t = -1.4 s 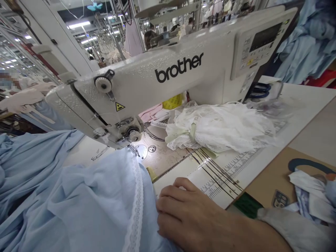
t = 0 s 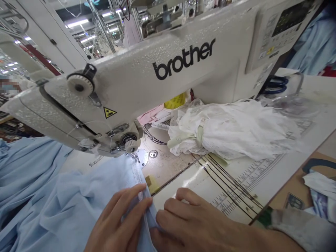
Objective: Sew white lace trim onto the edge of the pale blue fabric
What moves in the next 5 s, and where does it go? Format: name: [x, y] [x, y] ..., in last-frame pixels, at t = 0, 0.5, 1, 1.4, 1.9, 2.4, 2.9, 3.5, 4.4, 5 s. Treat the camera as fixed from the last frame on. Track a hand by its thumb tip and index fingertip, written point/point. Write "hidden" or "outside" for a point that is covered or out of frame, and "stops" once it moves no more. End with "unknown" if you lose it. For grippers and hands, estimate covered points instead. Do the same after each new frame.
pale blue fabric with white lace trim: [94, 203] [94, 202] [95, 200] [97, 199] [98, 193] [97, 186] [95, 186] [93, 186] [90, 188] [93, 186]
right hand: [160, 226]/[164, 235] [169, 236]/[161, 236] [172, 242]/[159, 238] [161, 226]/[164, 234] [159, 204]/[147, 196] [157, 199]/[147, 191] [153, 200]/[148, 194] [152, 197]/[148, 192] [154, 196]/[148, 192] [153, 191]/[149, 189]

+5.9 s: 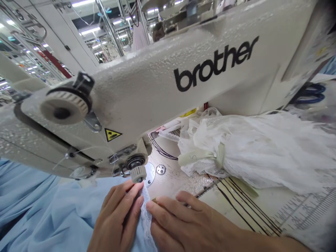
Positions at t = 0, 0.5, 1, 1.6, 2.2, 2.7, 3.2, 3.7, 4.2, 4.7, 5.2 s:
pale blue fabric with white lace trim: [89, 217] [84, 211] [85, 213] [90, 205] [105, 200] [83, 214] [82, 212] [87, 209] [88, 206] [83, 210] [86, 213]
left hand: [139, 202]/[143, 183] [136, 200]/[141, 184] [127, 204]/[139, 203] [132, 201]/[139, 194] unknown
right hand: [161, 232]/[155, 224] [159, 227]/[154, 219] [161, 230]/[153, 220] [159, 231]/[152, 219] [164, 235]/[156, 220] [161, 227]/[153, 212] [161, 222]/[150, 206] [161, 220]/[152, 207] [162, 218]/[153, 210] [156, 211]/[148, 201] [156, 209]/[151, 202]

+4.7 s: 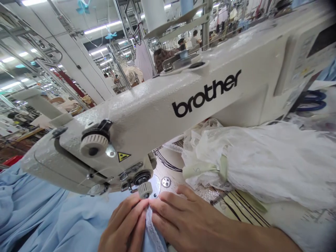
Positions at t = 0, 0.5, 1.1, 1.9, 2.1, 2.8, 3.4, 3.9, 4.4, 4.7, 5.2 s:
pale blue fabric with white lace trim: [94, 224] [97, 227] [97, 226] [96, 228] [96, 228] [95, 227] [98, 223] [97, 226] [99, 222] [97, 227] [94, 231]
left hand: [142, 216]/[147, 201] [142, 219]/[145, 201] [144, 219]/[151, 202] [141, 215]/[147, 198] [141, 215]/[146, 198] [142, 213]/[146, 195] [134, 220]/[148, 211] [136, 224]/[148, 212] [144, 219]/[148, 203] [145, 225]/[149, 203] [144, 214]/[149, 196]
right hand: [163, 226]/[155, 215] [164, 224]/[158, 216] [165, 223]/[158, 213] outside/[156, 214] outside/[156, 213] outside/[155, 211] [166, 234]/[171, 236] [162, 251]/[165, 228] [160, 240]/[166, 232] [164, 250]/[169, 231] [161, 238]/[164, 225]

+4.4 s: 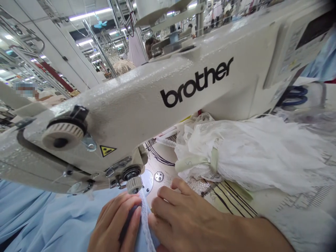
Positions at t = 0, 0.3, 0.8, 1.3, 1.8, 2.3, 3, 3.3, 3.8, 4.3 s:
pale blue fabric with white lace trim: [87, 222] [84, 227] [81, 231] [85, 227] [84, 229] [86, 227] [85, 229] outside outside [82, 240]
left hand: [136, 215]/[140, 199] [137, 221]/[141, 199] [136, 210]/[141, 192] [139, 221]/[142, 203] [135, 217]/[138, 197] [136, 218]/[141, 195] [131, 216]/[138, 197] [132, 212]/[141, 195] [113, 205]/[116, 189] [128, 219]/[134, 195]
right hand: [152, 234]/[158, 226] [155, 243]/[160, 225] [153, 232]/[156, 220] [151, 231]/[152, 212] [151, 232]/[154, 215] [150, 228]/[151, 212] [147, 240]/[151, 213] [149, 243]/[150, 216] [150, 237]/[148, 215] [149, 238]/[149, 213]

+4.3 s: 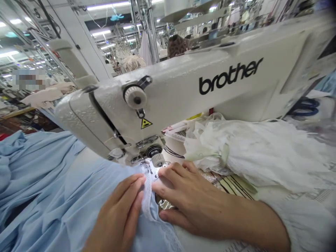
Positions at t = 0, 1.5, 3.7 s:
pale blue fabric with white lace trim: [100, 206] [105, 199] [104, 202]
left hand: [140, 197]/[145, 178] [141, 194]/[152, 176] unknown
right hand: [158, 215]/[158, 195] [164, 205]/[156, 191] [165, 203]/[164, 211]

